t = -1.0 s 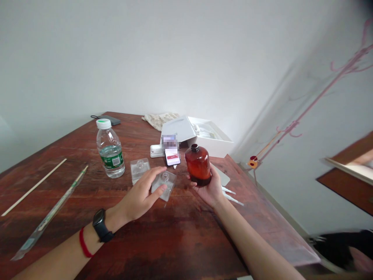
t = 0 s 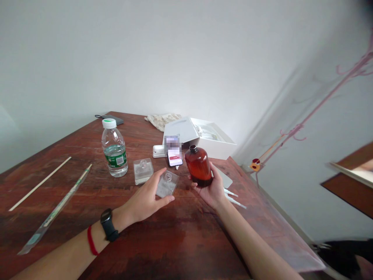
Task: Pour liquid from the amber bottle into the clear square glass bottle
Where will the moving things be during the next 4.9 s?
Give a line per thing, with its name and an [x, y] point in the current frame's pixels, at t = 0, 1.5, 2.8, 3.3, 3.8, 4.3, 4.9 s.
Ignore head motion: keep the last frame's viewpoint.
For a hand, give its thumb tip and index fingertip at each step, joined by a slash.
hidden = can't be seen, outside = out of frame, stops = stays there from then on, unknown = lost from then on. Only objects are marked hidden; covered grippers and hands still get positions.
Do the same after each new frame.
amber bottle: [199, 166] [197, 171] [194, 172] [194, 171] [198, 168] [195, 171] [194, 173]
left hand: [171, 196]/[168, 169] [168, 185]/[169, 172] [172, 195]/[165, 169] [174, 198]/[168, 169] [171, 194]/[168, 168] [171, 194]/[167, 169] [169, 191]/[167, 165]

